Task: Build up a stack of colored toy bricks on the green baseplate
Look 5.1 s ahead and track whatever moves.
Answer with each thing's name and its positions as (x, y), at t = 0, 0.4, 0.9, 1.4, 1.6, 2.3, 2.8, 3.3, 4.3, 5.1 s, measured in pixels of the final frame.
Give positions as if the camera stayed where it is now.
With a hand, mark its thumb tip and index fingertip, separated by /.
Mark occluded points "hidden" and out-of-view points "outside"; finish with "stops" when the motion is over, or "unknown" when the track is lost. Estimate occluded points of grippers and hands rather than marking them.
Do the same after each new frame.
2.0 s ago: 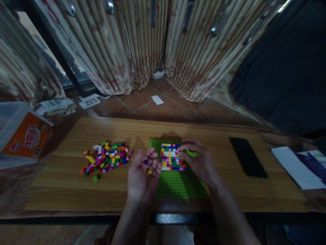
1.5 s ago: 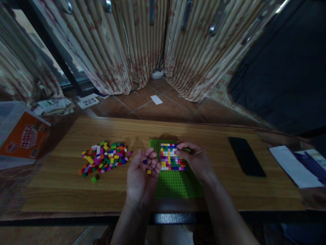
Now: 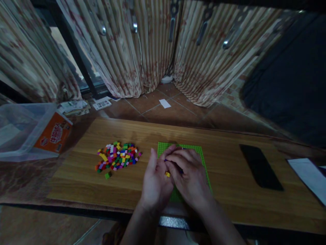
small purple brick: (166, 161) (198, 149) (187, 152) (187, 153) (187, 153) hidden hidden hidden hidden hidden
small yellow brick: (168, 174) (156, 171) (158, 171) (158, 171) (158, 172) (163, 172) (171, 164) (196, 153) (193, 152) hidden
left hand: (155, 149)/(176, 147) (149, 151)/(159, 149) (150, 152)/(160, 151) (150, 152)/(160, 151) (151, 151)/(161, 151) (147, 149)/(166, 146) (145, 149)/(161, 147) (154, 154)/(160, 154) (158, 156)/(161, 153) (160, 156)/(162, 153)
right hand: (168, 162)/(164, 161) (200, 150)/(197, 149) (189, 154)/(187, 153) (188, 153)/(189, 144) (187, 153)/(190, 143) (173, 169)/(168, 163) (173, 168)/(169, 167) (199, 154)/(192, 152) (194, 152)/(192, 153) (189, 150)/(187, 149)

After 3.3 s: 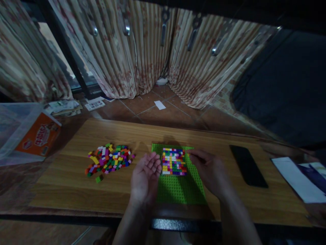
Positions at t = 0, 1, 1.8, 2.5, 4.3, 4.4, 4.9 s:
left hand: (148, 156)/(153, 155) (152, 158)/(155, 155) (153, 158)/(155, 155) (152, 157)/(154, 156) (141, 180)/(144, 179) (141, 180)/(144, 180) (143, 179)/(143, 182)
right hand: (191, 155)/(185, 153) (187, 154)/(185, 154) (182, 151)/(181, 150) (201, 147)/(194, 145) unknown

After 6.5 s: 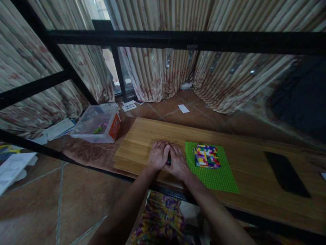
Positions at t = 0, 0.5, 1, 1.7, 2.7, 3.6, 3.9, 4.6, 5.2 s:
small blue brick: hidden hidden hidden hidden (203, 179) (189, 167) stops
small dark brick: hidden hidden hidden hidden (207, 180) (219, 150) (216, 149) hidden hidden
left hand: (169, 147)/(172, 146) (154, 145)/(159, 142) (160, 168)/(159, 157) (162, 168)/(161, 158) (206, 182)/(204, 181) (190, 169)/(189, 167) stops
right hand: (163, 163)/(166, 145) (181, 167)/(182, 157) (179, 165)/(178, 162) (178, 165)/(176, 165) (210, 182)/(205, 184) (220, 150)/(217, 152) (217, 148)/(216, 151) (220, 147)/(217, 151) (214, 147)/(211, 150)

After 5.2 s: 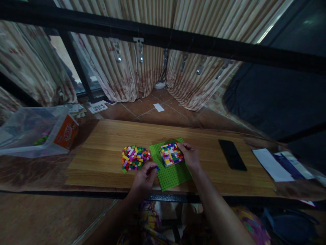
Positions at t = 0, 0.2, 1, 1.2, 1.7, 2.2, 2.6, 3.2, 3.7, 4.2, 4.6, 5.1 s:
small blue brick: (157, 167) (157, 167) (163, 166) (166, 170) (170, 174) (158, 167) (158, 167) (158, 168) (158, 167) (171, 176) (180, 164) (181, 152)
small dark brick: hidden hidden hidden hidden (172, 175) (186, 155) (184, 153) (184, 153) hidden hidden hidden hidden
left hand: (157, 170)/(158, 168) (156, 169)/(158, 167) (162, 168)/(164, 162) (166, 173)/(167, 167) (170, 175)/(172, 171) (158, 169)/(160, 166) (158, 169)/(160, 166) (158, 169)/(160, 166) (160, 169)/(158, 165) (171, 180)/(169, 176) (174, 169)/(174, 166) (183, 166)/(181, 154)
right hand: (178, 143)/(177, 146) (185, 146)/(181, 148) (181, 174)/(182, 167) (171, 176)/(172, 171) (174, 177)/(171, 175) (188, 155)/(186, 155) (185, 154)/(184, 154) (184, 153)/(184, 154) (188, 157)/(185, 159) (173, 180)/(169, 177) (185, 165)/(182, 163) (184, 153)/(182, 152)

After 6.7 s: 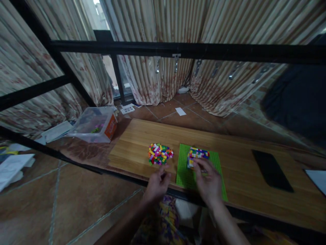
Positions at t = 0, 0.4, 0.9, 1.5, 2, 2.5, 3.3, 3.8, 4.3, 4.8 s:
left hand: (170, 174)/(171, 167) (154, 172)/(155, 166) (149, 167)/(149, 162) (146, 140)/(146, 136) (145, 141)/(145, 139) (144, 141)/(146, 139) (147, 142)/(150, 141) (149, 147)/(157, 144) stops
right hand: (195, 164)/(192, 162) (166, 166)/(166, 164) (182, 170)/(179, 169) (205, 156)/(202, 155) (204, 156)/(203, 155) (203, 156)/(203, 155) (171, 160)/(167, 155) (172, 155)/(167, 151) (170, 154)/(167, 152) (168, 152)/(167, 153)

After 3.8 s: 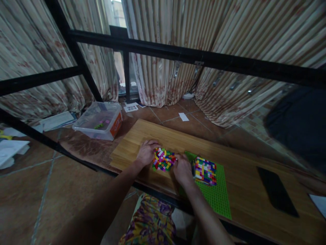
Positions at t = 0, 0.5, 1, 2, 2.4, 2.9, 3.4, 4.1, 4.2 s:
small orange brick: hidden hidden hidden (188, 167) (194, 172) (181, 173) (175, 172) stops
small orange brick: hidden hidden hidden (193, 170) (198, 175) (213, 179) (215, 171) (207, 166) (207, 166)
left hand: (154, 150)/(162, 148) (153, 150)/(161, 148) (153, 149)/(160, 148) (191, 170)/(191, 170) (197, 175)/(195, 176) (184, 171)/(179, 172) (180, 175)/(176, 173) (177, 176)/(176, 176) (176, 176)/(176, 176)
right hand: (177, 162)/(172, 157) (175, 160)/(171, 158) (173, 158)/(171, 159) (193, 175)/(193, 170) (202, 178)/(199, 176) (216, 182)/(212, 176) (216, 171)/(215, 171) (209, 166)/(206, 166) (209, 166)/(206, 166)

